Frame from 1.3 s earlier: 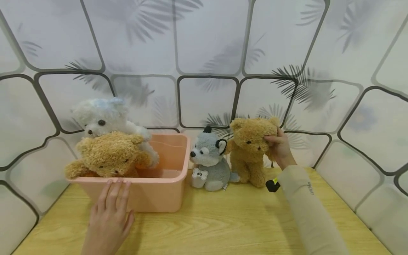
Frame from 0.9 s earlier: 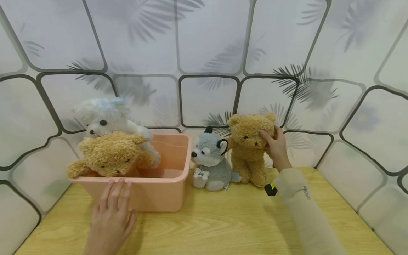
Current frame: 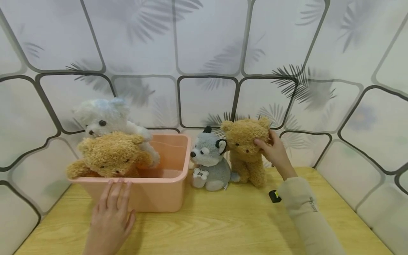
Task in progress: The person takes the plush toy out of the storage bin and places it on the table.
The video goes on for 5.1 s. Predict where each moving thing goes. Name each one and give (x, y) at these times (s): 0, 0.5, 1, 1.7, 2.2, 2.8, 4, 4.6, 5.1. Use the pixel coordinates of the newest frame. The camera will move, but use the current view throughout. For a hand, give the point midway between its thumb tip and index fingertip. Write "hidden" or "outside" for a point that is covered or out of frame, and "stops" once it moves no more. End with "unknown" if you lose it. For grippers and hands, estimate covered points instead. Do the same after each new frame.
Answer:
tan teddy bear: (247, 148) (249, 150) (250, 152) (251, 150) (257, 148) (261, 148) (252, 149) stops
right hand: (263, 133) (271, 135) (275, 140) (261, 150) (266, 148) (269, 148) (273, 141) (278, 142) (275, 138)

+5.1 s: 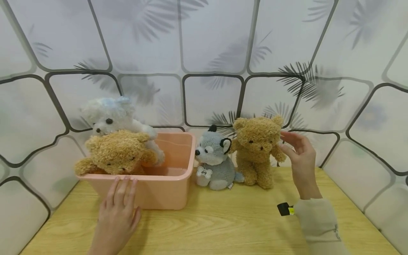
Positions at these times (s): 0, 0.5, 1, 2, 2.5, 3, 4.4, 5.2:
right hand: (281, 137) (243, 141) (208, 146) (161, 143) (150, 139) (141, 138) (130, 151) (126, 153)

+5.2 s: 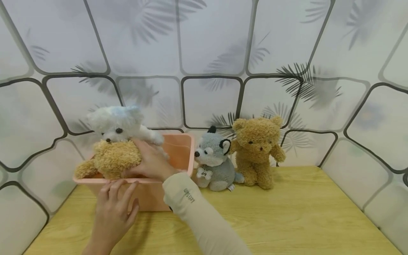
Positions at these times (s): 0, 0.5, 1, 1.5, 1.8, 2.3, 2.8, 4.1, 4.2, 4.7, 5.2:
tan teddy bear: (117, 159) (121, 161) (131, 152) (140, 147) (144, 146) (147, 144) (153, 142) (176, 144) (178, 145) (186, 152) (193, 156)
right hand: (126, 155) (130, 159) (146, 139) (166, 130) (171, 133) (175, 135) (192, 138) (213, 143) (215, 143) (223, 151) (233, 154)

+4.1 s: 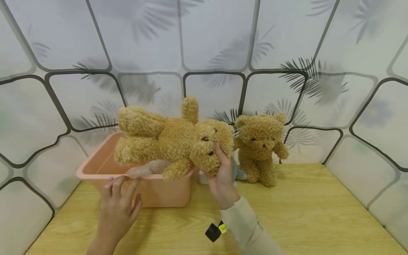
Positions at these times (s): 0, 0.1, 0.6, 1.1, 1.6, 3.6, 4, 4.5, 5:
tan teddy bear: (178, 141) (180, 142) (188, 149) (195, 153) (206, 156) (246, 168) (247, 169) (245, 176) (235, 181)
right hand: (215, 140) (217, 141) (225, 149) (235, 152) (246, 154) (286, 154) (286, 152) (277, 154) (255, 152)

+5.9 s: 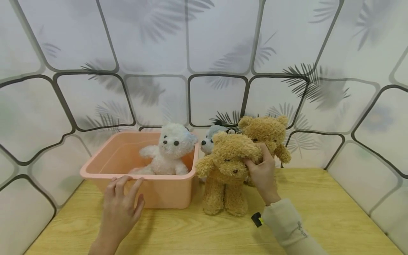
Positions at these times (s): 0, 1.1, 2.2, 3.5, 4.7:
tan teddy bear: (228, 171) (224, 177) (224, 178) (223, 179) (225, 173)
right hand: (244, 150) (240, 151) (246, 156) (237, 173) (240, 170)

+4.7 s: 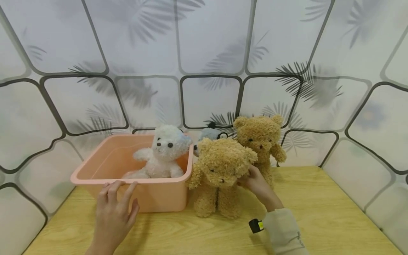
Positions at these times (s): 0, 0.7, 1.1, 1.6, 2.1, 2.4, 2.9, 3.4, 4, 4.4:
tan teddy bear: (221, 175) (222, 176) (225, 177) (225, 177) (217, 179) (213, 181) (219, 180) stops
right hand: (235, 170) (241, 170) (253, 175) (244, 170) (230, 159) (224, 160) (236, 156) (261, 156) (227, 159) (195, 160)

